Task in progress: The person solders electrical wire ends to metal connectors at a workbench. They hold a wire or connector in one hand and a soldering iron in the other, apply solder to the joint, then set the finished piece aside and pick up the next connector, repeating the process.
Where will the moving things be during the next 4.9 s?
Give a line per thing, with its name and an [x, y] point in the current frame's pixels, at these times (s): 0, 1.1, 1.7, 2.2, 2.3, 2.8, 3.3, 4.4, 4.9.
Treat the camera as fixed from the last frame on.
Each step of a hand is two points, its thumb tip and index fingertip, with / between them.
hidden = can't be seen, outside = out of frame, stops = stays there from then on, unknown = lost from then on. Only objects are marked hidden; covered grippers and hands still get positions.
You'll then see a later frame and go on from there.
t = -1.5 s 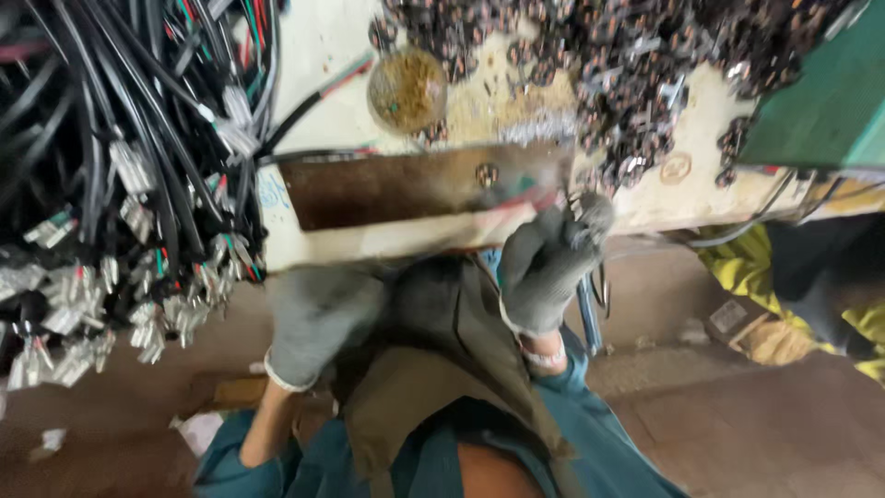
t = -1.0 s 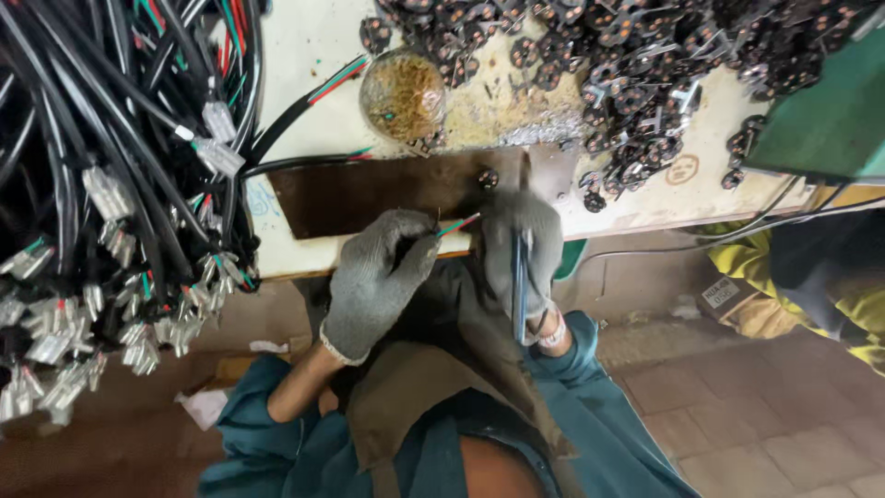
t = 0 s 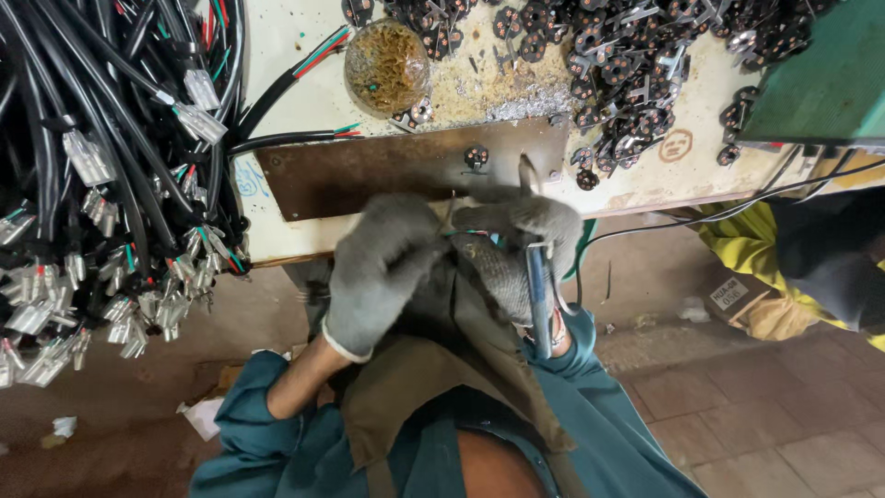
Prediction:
blue-handled soldering iron: [536, 259] [537, 245] [555, 217] [520, 205] [497, 216] [514, 252] [508, 250] [499, 249] [510, 240]
black cable with colored wire ends: [440, 232] [454, 242] [385, 142] [419, 182] [428, 180] [437, 179] [439, 183] [432, 182] [441, 179]
round black metal connector: [476, 156] [476, 156] [476, 156] [464, 163] [444, 162] [448, 164] [449, 168] [448, 164] [451, 160]
left hand: [435, 249]/[430, 235] [454, 256]/[449, 244] [393, 153]/[381, 141] [415, 187]/[407, 180] [426, 189]/[416, 179] [436, 189]/[429, 175] [445, 191]/[434, 177] [443, 189]/[435, 177] [448, 184]/[436, 176]
right hand: [466, 236]/[474, 218] [462, 247]/[473, 236] [502, 177]/[517, 165] [466, 179]/[504, 166] [447, 189]/[495, 165] [480, 225]/[502, 211] [474, 238]/[486, 225] [474, 226]/[480, 217] [476, 210]/[489, 199]

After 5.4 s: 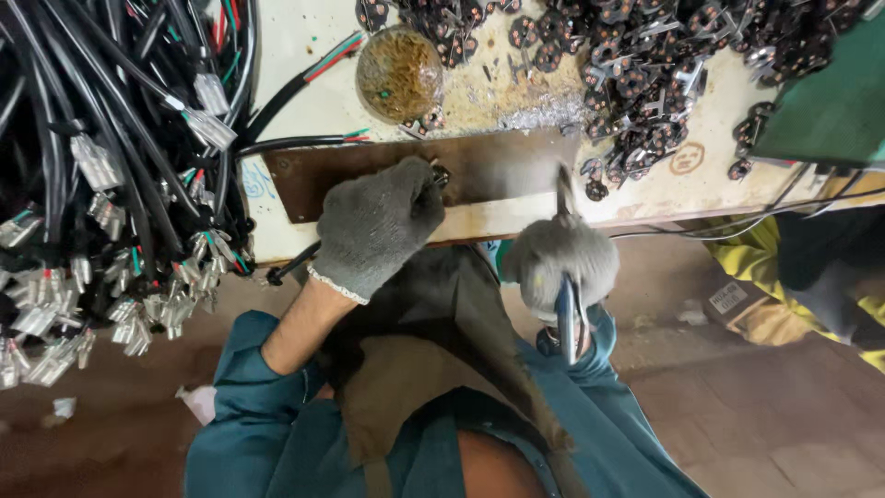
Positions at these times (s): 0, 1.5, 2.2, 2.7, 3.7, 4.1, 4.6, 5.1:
blue-handled soldering iron: [568, 274] [519, 235] [547, 229] [512, 241] [504, 234] [528, 255] [498, 272] [506, 264]
black cable with colored wire ends: [422, 191] [434, 190] [320, 74] [404, 196] [433, 199] stops
round black metal connector: [438, 174] [444, 171] [293, 16] [410, 172] [451, 185] stops
left hand: [432, 188]/[420, 192] [435, 219]/[431, 204] [358, 113]/[346, 108] [418, 226]/[410, 218] [440, 201]/[434, 186] [437, 195]/[431, 179] [445, 201]/[440, 189] [442, 200]/[441, 185]
right hand: [498, 225]/[510, 216] [457, 218]/[485, 193] [499, 199]/[531, 191] [466, 217]/[484, 201] [459, 216]/[472, 192] [472, 237]/[498, 206] [471, 259]/[476, 237] [481, 245]/[483, 231]

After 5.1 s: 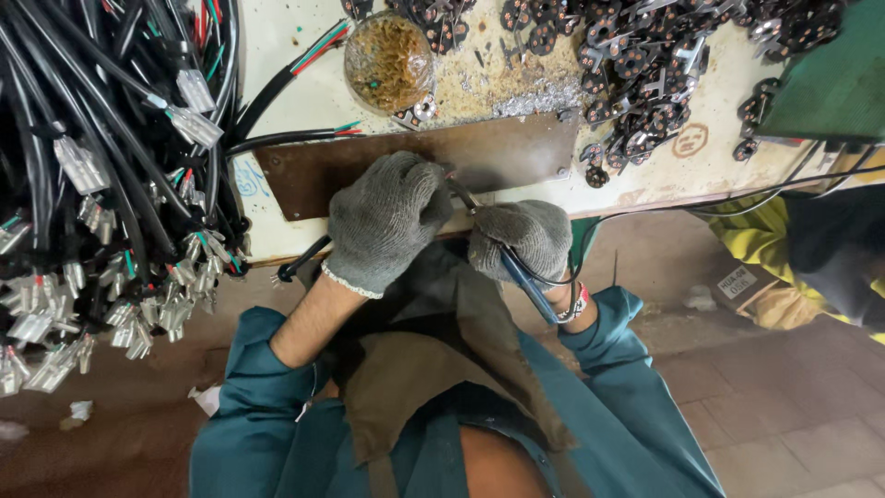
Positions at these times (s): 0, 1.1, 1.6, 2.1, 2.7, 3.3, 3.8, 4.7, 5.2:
blue-handled soldering iron: [505, 255] [504, 258] [556, 265] [569, 152] [533, 231] [549, 210] [540, 202] [545, 267] [520, 260]
black cable with colored wire ends: [431, 191] [437, 194] [398, 187] [405, 184] [432, 188] [402, 217] hidden hidden hidden
black cable with colored wire ends: hidden hidden hidden hidden hidden hidden hidden [402, 217] [430, 218]
round black metal connector: [447, 174] [452, 182] [414, 174] [418, 173] [447, 174] hidden hidden hidden hidden
left hand: [438, 192]/[436, 177] [444, 205]/[436, 189] [409, 182]/[402, 180] [413, 183]/[404, 179] [436, 191]/[429, 179] [390, 243]/[381, 213] [208, 176]/[118, 123] [399, 229]/[395, 217] [417, 243]/[413, 226]
right hand: [479, 237]/[481, 222] [479, 238]/[480, 237] [516, 222]/[518, 209] [514, 95]/[537, 73] [491, 203]/[518, 178] [517, 182]/[545, 181] [508, 164]/[538, 161] [478, 215]/[494, 203] [448, 237]/[452, 224]

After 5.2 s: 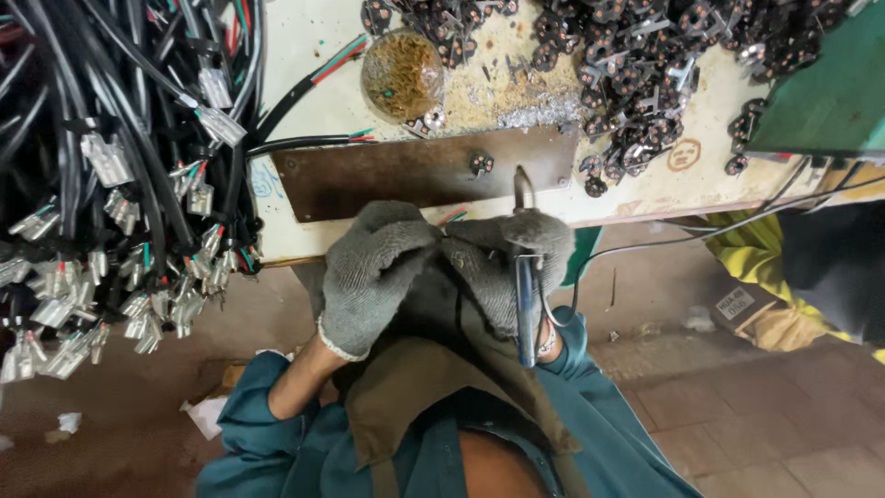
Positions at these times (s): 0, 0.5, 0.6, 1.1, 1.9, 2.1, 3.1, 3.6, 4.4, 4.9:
blue-handled soldering iron: [526, 268] [527, 239] [526, 239] [529, 240] [521, 223] [520, 229] [500, 265] [505, 259] stops
black cable with colored wire ends: [440, 225] [438, 230] [439, 229] [444, 232] [381, 124] [408, 189] [435, 188] stops
round black metal connector: [481, 163] [481, 163] [481, 163] [481, 163] [478, 171] [467, 183] [448, 171] stops
left hand: [426, 248]/[424, 231] [426, 242]/[421, 227] [428, 241]/[421, 227] [435, 246]/[433, 234] [414, 118]/[393, 117] [407, 187]/[397, 186] [447, 188]/[434, 180] [447, 197]/[441, 182] [447, 202]/[444, 178] [449, 205]/[444, 181]
right hand: [455, 245]/[460, 232] [446, 233]/[461, 212] [439, 236]/[456, 213] [457, 235]/[469, 226] [467, 194]/[492, 170] [474, 194]/[502, 190] [476, 241]/[477, 226] [476, 232]/[477, 222] [481, 232]/[478, 225] [472, 252]/[478, 229]

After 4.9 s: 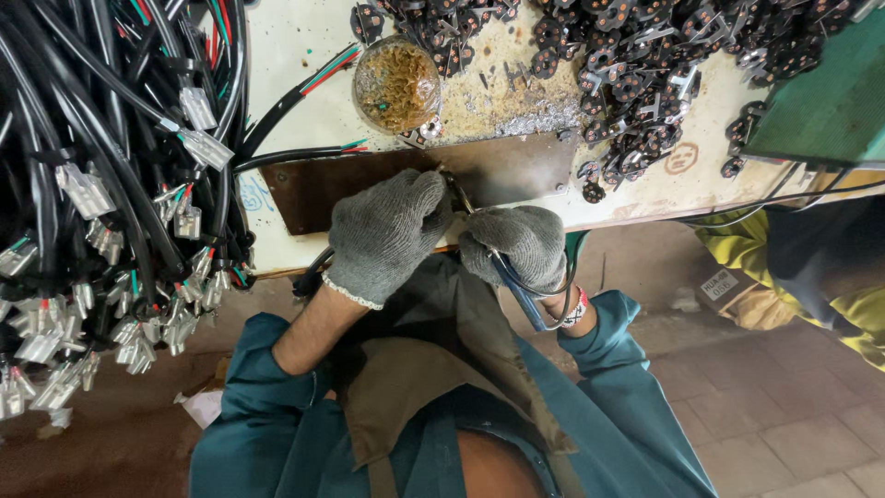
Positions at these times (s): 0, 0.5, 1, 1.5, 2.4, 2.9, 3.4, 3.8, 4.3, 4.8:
blue-handled soldering iron: [499, 259] [604, 272] [534, 203] [478, 266] [526, 234] [533, 235] [543, 231] [504, 240] [490, 234] [496, 234]
black cable with colored wire ends: [433, 191] [433, 197] [434, 193] [431, 188] [439, 205] [448, 208] [363, 73] [425, 219] [444, 215] [435, 200]
round black metal connector: [444, 176] [446, 178] [448, 177] [444, 172] [445, 180] [450, 186] [334, 39] [419, 186] [448, 189] [445, 189]
left hand: [444, 208]/[438, 183] [441, 187]/[435, 181] [441, 199]/[436, 177] [439, 186]/[427, 185] [433, 219]/[428, 204] [444, 215]/[441, 209] [376, 73]/[365, 66] [420, 227]/[414, 216] [434, 214]/[430, 203] [436, 208]/[428, 196]
right hand: [467, 253]/[473, 231] [569, 280]/[561, 246] [486, 178]/[518, 161] [443, 247]/[460, 239] [452, 219]/[460, 206] [471, 219]/[514, 194] [487, 205]/[508, 203] [457, 227]/[484, 211] [447, 233]/[475, 207] [447, 227]/[481, 207]

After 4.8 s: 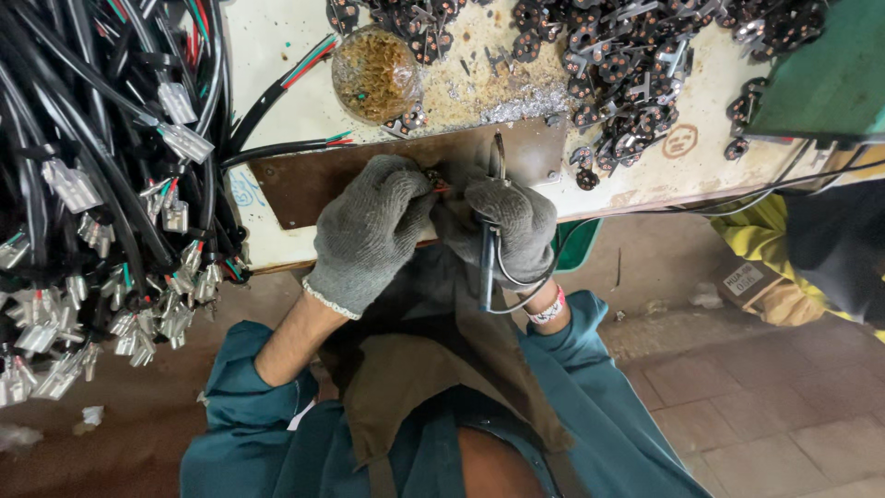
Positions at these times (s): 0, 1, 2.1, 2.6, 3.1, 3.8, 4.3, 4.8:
blue-handled soldering iron: [491, 225] [513, 260] [494, 259] [505, 259] [499, 260] [540, 252] [606, 216] [510, 220]
right hand: [443, 220]/[474, 198] [480, 240]/[491, 219] [464, 254]/[468, 231] [478, 219]/[487, 231] [471, 245]/[471, 230] [506, 229]/[516, 223] [563, 177]/[579, 170] [462, 188]/[508, 179]

